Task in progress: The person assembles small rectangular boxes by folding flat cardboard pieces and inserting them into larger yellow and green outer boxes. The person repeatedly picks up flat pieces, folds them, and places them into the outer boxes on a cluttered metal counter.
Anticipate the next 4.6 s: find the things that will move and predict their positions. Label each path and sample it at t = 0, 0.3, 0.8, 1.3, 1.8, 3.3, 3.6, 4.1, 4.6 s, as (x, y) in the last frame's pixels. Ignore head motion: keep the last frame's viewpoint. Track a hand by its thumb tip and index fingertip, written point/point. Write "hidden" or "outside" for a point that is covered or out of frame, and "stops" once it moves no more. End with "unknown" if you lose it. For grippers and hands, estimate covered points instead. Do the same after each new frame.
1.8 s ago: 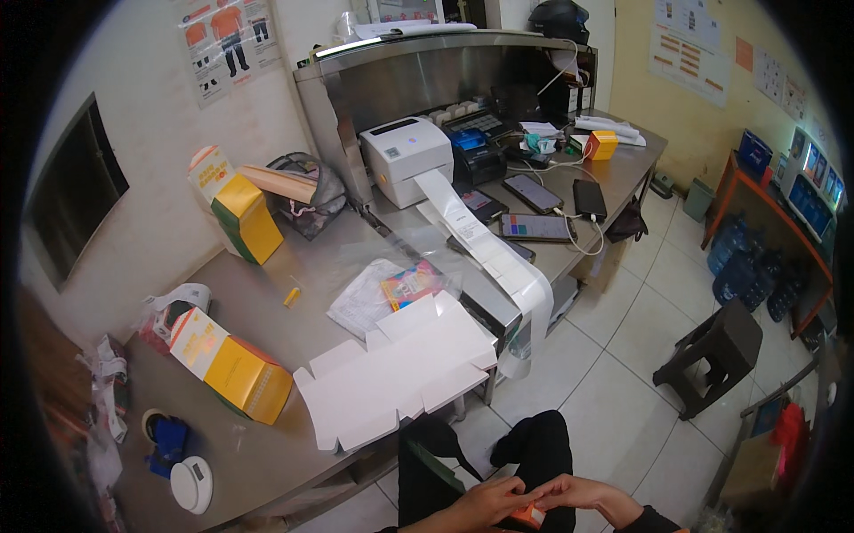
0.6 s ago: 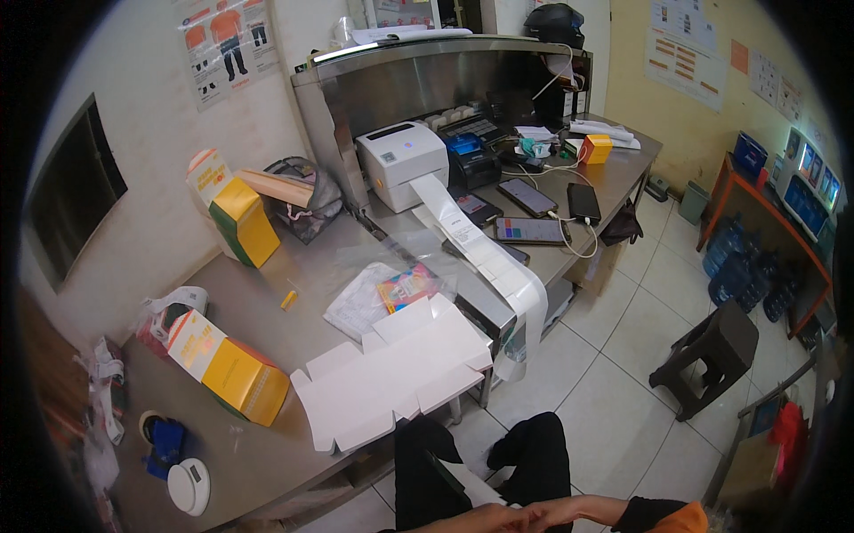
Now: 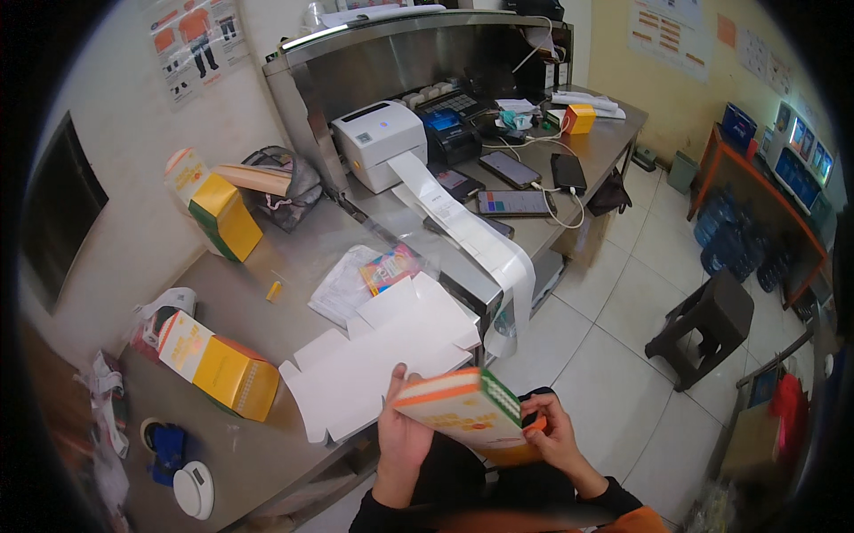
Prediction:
yellow, green and white printed carton: (470, 416) (483, 404) (500, 422) (505, 438) (481, 453) (511, 440) (513, 462) (521, 429) (516, 458)
left hand: (401, 382)/(403, 366) (390, 398)/(345, 368) (529, 451)/(525, 444) (509, 478)/(523, 469) (507, 460)/(509, 445) (463, 438)/(481, 429) (467, 452)/(482, 436) (503, 446)/(501, 444) (510, 466)/(512, 459)
right hand: (517, 434)/(521, 402) (537, 425)/(538, 410) (546, 455)/(548, 453) (534, 474)/(536, 455) (529, 441)/(528, 433) (534, 449)/(538, 412) (530, 464)/(520, 452) (524, 454)/(520, 452) (513, 468)/(518, 459)

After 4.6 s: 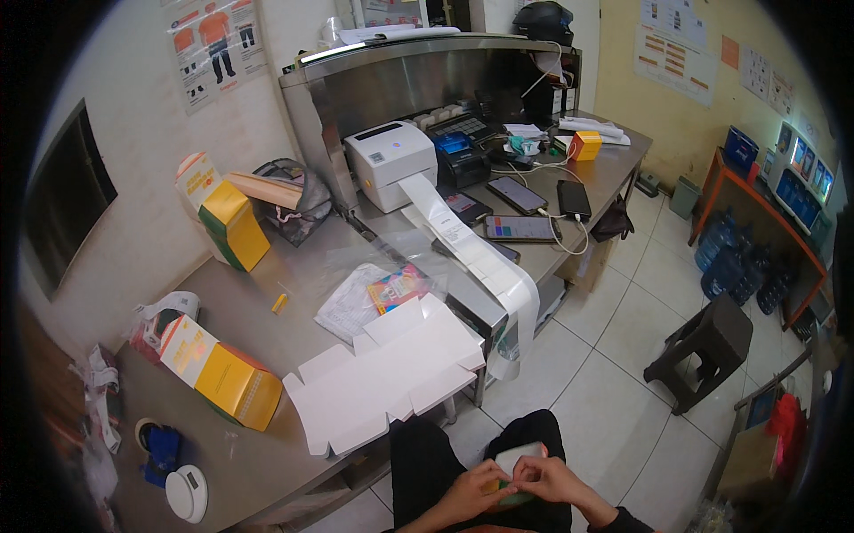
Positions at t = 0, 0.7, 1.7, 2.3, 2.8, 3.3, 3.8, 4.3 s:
yellow, green and white printed carton: (515, 477) (501, 509) (523, 484) (513, 437) (493, 453) (499, 487) (505, 457) (383, 448)
left hand: (509, 485)/(511, 478) (488, 493)/(492, 484) (513, 486)/(518, 478) (500, 477)/(497, 461) (480, 459)/(460, 430) (480, 469)/(486, 456) (484, 464)/(480, 445) (396, 502)/(342, 449)
right hand: (511, 487)/(516, 478) (515, 486)/(514, 482) (522, 480)/(520, 478) (553, 439)/(563, 418) (508, 460)/(521, 446) (503, 464)/(502, 451) (520, 444)/(519, 438) (394, 443)/(382, 428)

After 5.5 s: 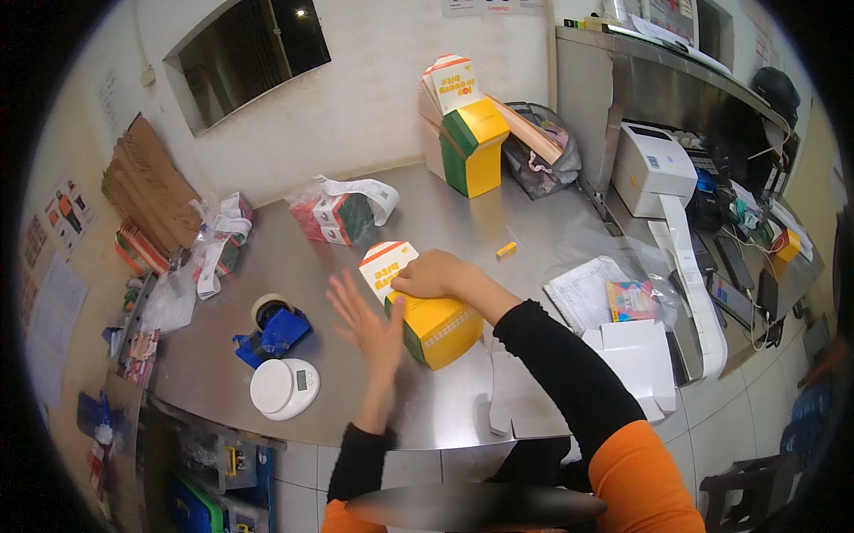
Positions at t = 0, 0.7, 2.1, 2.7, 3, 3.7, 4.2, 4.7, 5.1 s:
yellow, green and white printed carton: (427, 313) (429, 308) (418, 293) stops
yellow, green and white printed carton: (600, 370) (584, 373) (634, 503) (588, 493) (622, 503) (628, 475) (618, 490) (581, 497) (596, 499)
left hand: (401, 293)/(352, 273) (411, 282)/(406, 270) (639, 521)/(632, 522) (624, 530)/(630, 491) (618, 507)/(608, 473) (626, 516)/(638, 506) (614, 518)/(630, 509) outside outside
right hand: (395, 285)/(406, 283) (525, 438)/(518, 411) (632, 522)/(639, 528) (602, 512)/(596, 510) (663, 508)/(641, 513) (647, 502)/(651, 494) (632, 518)/(625, 508) outside outside

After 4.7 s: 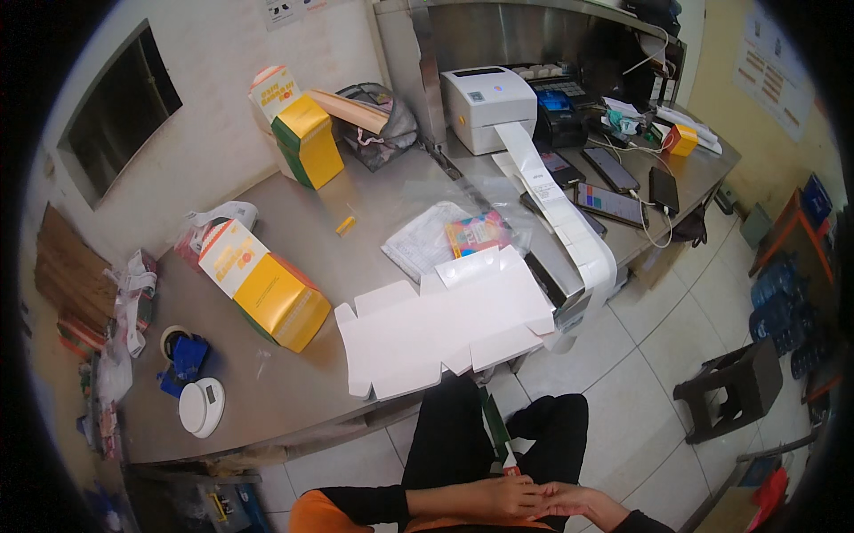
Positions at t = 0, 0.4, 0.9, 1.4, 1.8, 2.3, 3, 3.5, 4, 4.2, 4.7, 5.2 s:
yellow, green and white printed carton: (502, 446) (523, 444) (504, 442) (511, 384) (505, 403) (529, 431) (541, 461) (520, 439) (526, 432) (530, 438) (546, 439) (535, 438)
left hand: (528, 516)/(538, 507) (524, 518)/(544, 504) (507, 459)/(511, 458) (426, 363)/(418, 327) (556, 431)/(555, 426) (535, 456)/(554, 447) (524, 461)/(534, 448) (539, 463)/(543, 451) (538, 459)/(544, 450) (541, 463)/(547, 454) (499, 425)/(519, 418) (526, 440)/(528, 432)
right hand: (537, 503)/(523, 500) (532, 504)/(520, 505) (558, 450)/(551, 432) (573, 426)/(573, 415) (584, 455)/(579, 456) (572, 462)/(577, 454) (578, 440)/(582, 438) (554, 452)/(552, 446) (552, 453)/(545, 448) (555, 463)/(549, 458) (583, 439)/(590, 417) (545, 456)/(543, 451)

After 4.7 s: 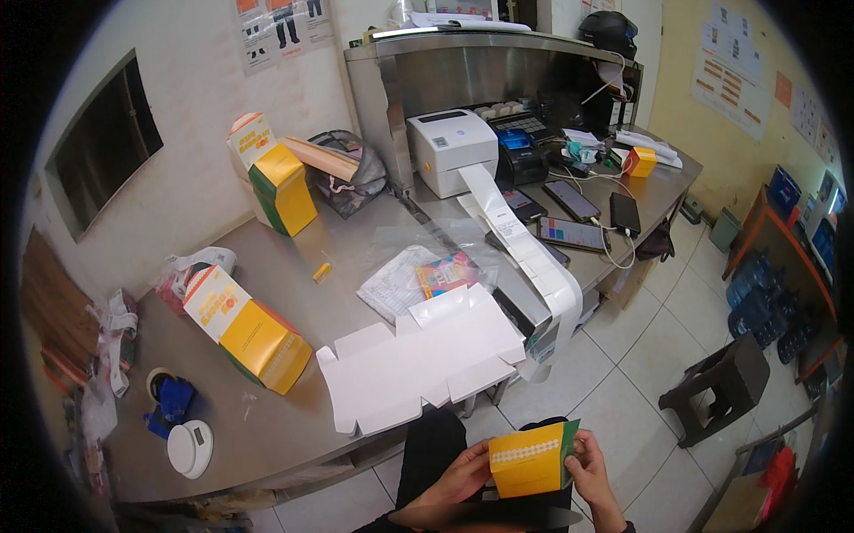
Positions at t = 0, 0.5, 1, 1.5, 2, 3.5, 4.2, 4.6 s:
yellow, green and white printed carton: (531, 460) (520, 461) (537, 455) (532, 489) (520, 484) (533, 476) (532, 502) (530, 513)
left hand: (483, 452)/(502, 444) (512, 463)/(513, 456) (515, 479)/(524, 479) (506, 508)/(513, 506) (498, 495)/(504, 483) (510, 509)/(522, 489) (505, 520)/(519, 513) (506, 529)/(515, 524)
right hand: (567, 455)/(571, 434) (532, 477)/(530, 471) (525, 488)/(522, 484) (513, 507)/(517, 480) (525, 481)/(521, 473) (566, 439)/(557, 423) (544, 500)/(527, 511) (514, 525)/(499, 526)

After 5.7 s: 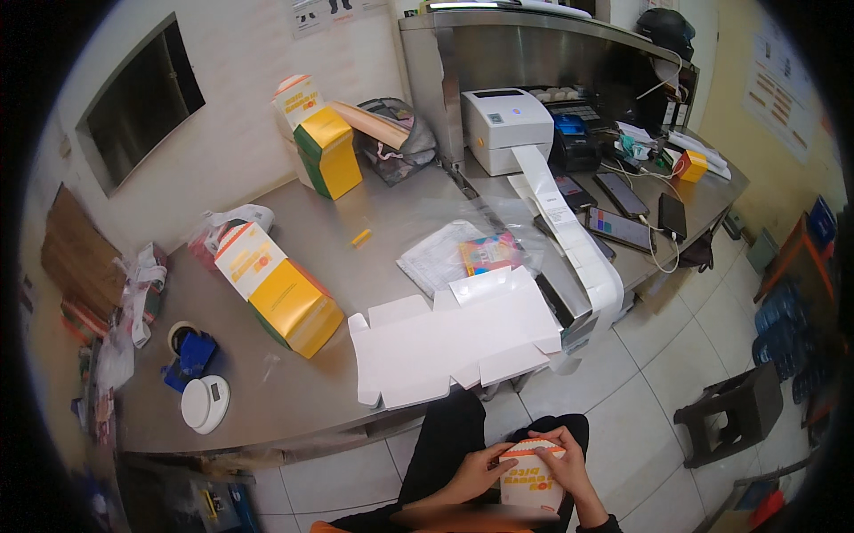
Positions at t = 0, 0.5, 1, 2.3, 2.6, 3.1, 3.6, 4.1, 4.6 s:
yellow, green and white printed carton: (531, 477) (507, 479) (529, 440) (289, 308) (278, 298) (297, 311) (303, 305) (272, 300) (272, 300)
yellow, green and white printed carton: (455, 338) (455, 338) (455, 338) (455, 338) (455, 338) (455, 338) (455, 338) (447, 339) (536, 412)
left hand: (515, 464)/(515, 440) (502, 447)/(518, 442) (502, 460)/(503, 429) (274, 293)/(250, 291) (265, 293)/(264, 288) (281, 288)/(282, 262) (277, 283)/(285, 272) (248, 326)/(250, 308) (524, 444)/(507, 445)
right hand: (534, 449)/(542, 439) (535, 449)/(534, 443) (547, 443)/(550, 433) (267, 288)/(265, 280) (266, 283)/(259, 272) (270, 287)/(282, 286) (353, 363)/(348, 347) (411, 381)/(407, 373) (552, 450)/(564, 471)

